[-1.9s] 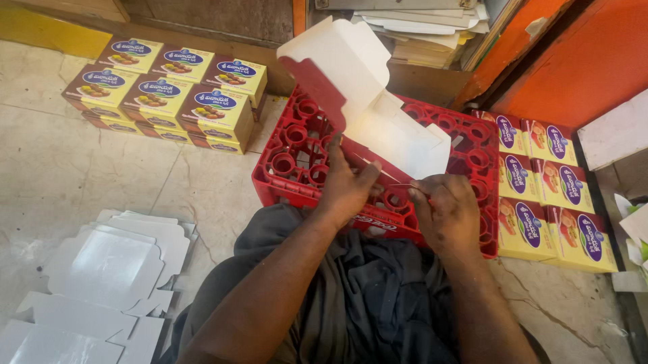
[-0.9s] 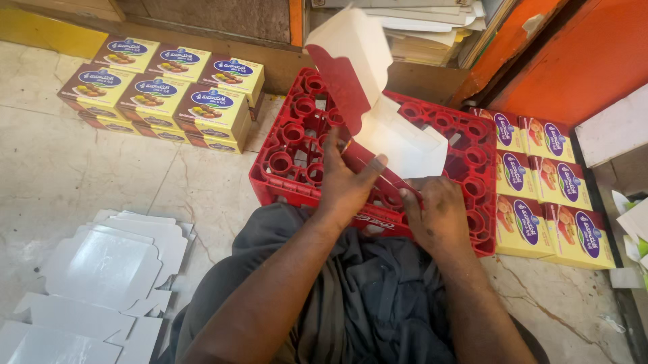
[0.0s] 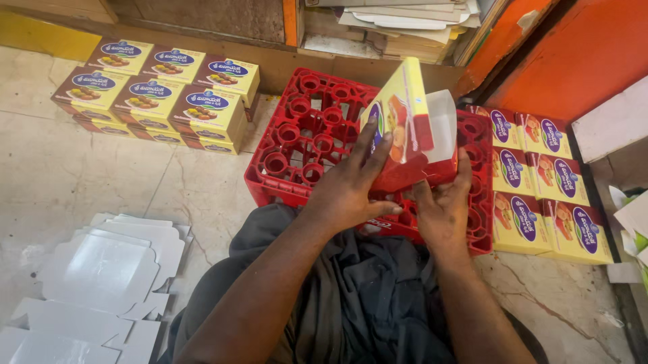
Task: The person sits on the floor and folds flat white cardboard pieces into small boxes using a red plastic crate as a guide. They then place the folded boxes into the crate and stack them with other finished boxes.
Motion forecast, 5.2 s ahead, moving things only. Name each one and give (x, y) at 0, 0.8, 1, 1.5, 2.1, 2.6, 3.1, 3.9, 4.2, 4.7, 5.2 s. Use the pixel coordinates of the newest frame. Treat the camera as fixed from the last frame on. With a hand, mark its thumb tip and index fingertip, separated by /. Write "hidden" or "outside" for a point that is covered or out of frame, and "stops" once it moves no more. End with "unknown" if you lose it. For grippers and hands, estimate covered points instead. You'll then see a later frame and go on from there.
yellow and maroon sweet box: (410, 136) (413, 138) (411, 137) (405, 133) (410, 152) (403, 150) (399, 152) (394, 155) (392, 157) (393, 162) (393, 163)
left hand: (395, 212)/(387, 135) (394, 192)/(390, 143) (396, 198)/(398, 146) (407, 172)/(388, 142) (401, 188)/(394, 160) (391, 181)/(388, 165) (384, 180)/(380, 163) (395, 172)/(360, 144) (398, 172)/(375, 131) (384, 174)/(376, 138) (385, 176)/(375, 145)
right hand: (419, 177)/(463, 150) (422, 180)/(469, 147) (417, 189)/(467, 151) (396, 200)/(426, 178) (451, 182)/(451, 161) (444, 181)/(445, 164) (441, 179)/(443, 160) (394, 195)/(411, 153) (387, 197)/(403, 158) (396, 201)/(415, 155) (396, 204)/(420, 154)

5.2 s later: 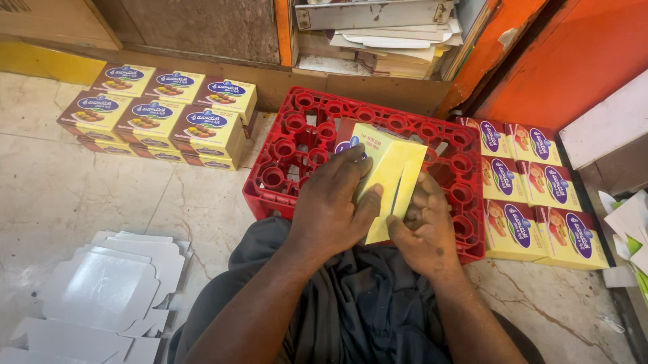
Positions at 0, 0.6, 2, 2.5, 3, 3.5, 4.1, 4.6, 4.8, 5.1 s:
yellow and maroon sweet box: (385, 178) (385, 177) (386, 169) (397, 164) (444, 157) (580, 162) (571, 134) (558, 126) (546, 126) (546, 126)
left hand: (377, 191)/(366, 162) (373, 185)/(364, 160) (362, 186)/(352, 170) (364, 194)/(353, 183) (380, 192)/(376, 178) (389, 197)/(383, 188) (387, 197)/(385, 185) (396, 192)/(391, 181) (398, 194)/(394, 183) (376, 189)/(360, 162)
right hand: (390, 217)/(411, 169) (385, 220)/(412, 173) (409, 200)/(406, 179) (406, 200)/(416, 173) (444, 196)/(461, 174) (553, 187)/(579, 182) (541, 159)/(564, 147) (520, 160)/(563, 142) (500, 158)/(516, 148) (502, 139)/(512, 130)

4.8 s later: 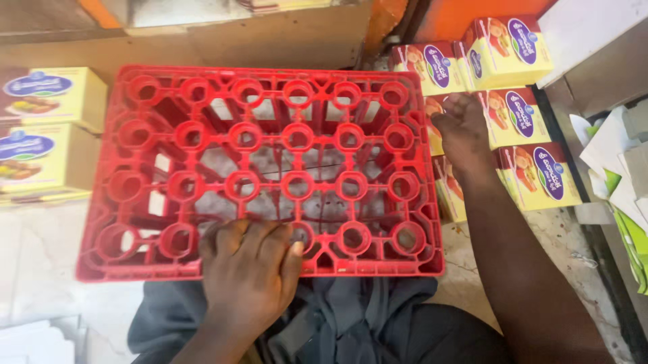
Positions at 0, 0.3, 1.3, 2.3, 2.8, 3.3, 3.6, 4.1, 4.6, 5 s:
left hand: (297, 244)/(287, 230) (238, 285)/(202, 246) (160, 206)/(121, 177) (152, 229)/(105, 190) (199, 231)/(144, 187) (130, 350)/(115, 318) outside outside outside outside
right hand: (439, 115)/(457, 97) (420, 146)/(434, 122) (212, 335)/(220, 262) outside/(277, 287) (251, 290)/(266, 224) (270, 288)/(284, 235) (269, 289)/(284, 226) (287, 269)/(300, 222) (283, 265)/(296, 221) (281, 275)/(296, 227)

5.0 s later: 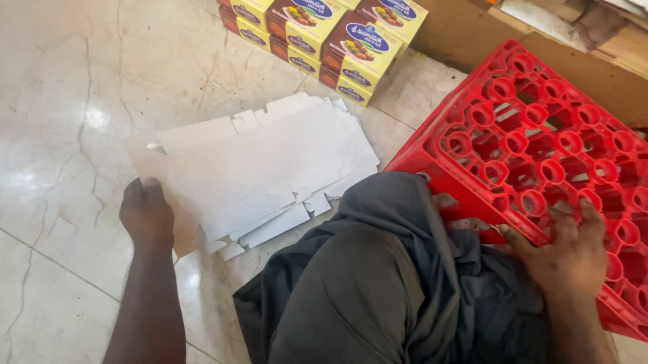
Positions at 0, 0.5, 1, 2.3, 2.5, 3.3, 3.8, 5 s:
flat white cardboard box blank: (248, 172) (218, 94) (593, 212) (612, 162) (615, 163) (616, 165) (617, 161) (511, 144)
left hand: (151, 180)/(155, 181) (141, 121)/(139, 138) (554, 55)/(543, 42) (551, 231)/(542, 217) (553, 226)/(546, 217) (533, 213)/(532, 172) (555, 229)/(556, 197) (576, 220)/(571, 213)
right hand: (507, 233)/(559, 212) (507, 243)/(551, 214) outside (589, 265)/(598, 248) (589, 255)/(600, 249) (541, 272)/(572, 243) (517, 256)/(575, 229) (588, 260)/(598, 242)

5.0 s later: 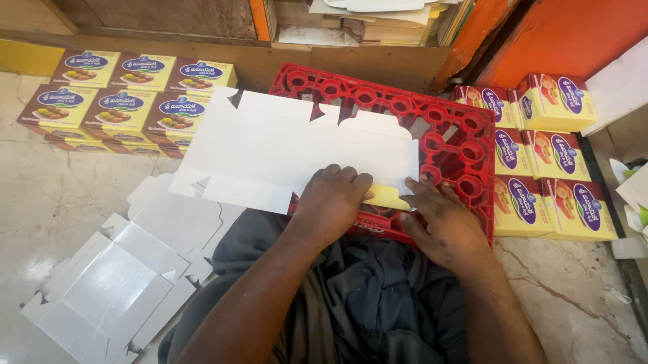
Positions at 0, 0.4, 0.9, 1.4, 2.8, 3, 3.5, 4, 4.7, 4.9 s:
flat white cardboard box blank: (302, 152) (300, 156) (303, 155) (304, 155) (314, 159) (313, 158) (324, 159) stops
left hand: (369, 194)/(362, 190) (361, 190)/(362, 180) (342, 191)/(345, 166) (345, 195)/(349, 171) (355, 203)/(360, 177) (354, 202)/(360, 178) (366, 203)/(365, 183) (340, 220)/(343, 210) (348, 195)/(352, 177) (351, 196)/(346, 172)
right hand: (403, 219)/(407, 197) (345, 249)/(368, 191) (352, 240)/(374, 193) (330, 242)/(353, 187) (343, 250)/(369, 194) (351, 245)/(370, 192) (349, 249)/(376, 193) (352, 245)/(379, 191) (354, 244)/(377, 192) (354, 239)/(377, 190)

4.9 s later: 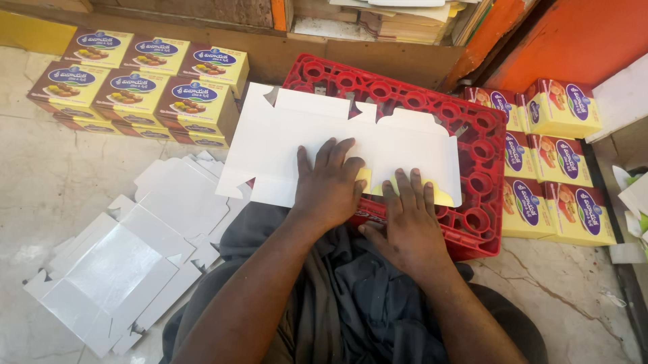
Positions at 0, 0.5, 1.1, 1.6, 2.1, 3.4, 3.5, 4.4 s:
flat white cardboard box blank: (342, 148) (341, 148) (341, 148) (343, 151) (345, 151) (348, 152) (349, 150) (323, 135)
left hand: (362, 186)/(359, 163) (353, 187)/(343, 156) (348, 188)/(342, 159) (341, 189)/(345, 160) (346, 188)/(347, 159) (343, 190)/(350, 165) (343, 186)/(350, 162) (403, 218)/(398, 189)
right hand: (364, 229)/(389, 182) (355, 235)/(371, 184) (344, 237)/(359, 182) (344, 237)/(364, 185) (349, 238)/(357, 182) (347, 246)/(359, 183) (354, 239)/(375, 180) (394, 223)/(400, 186)

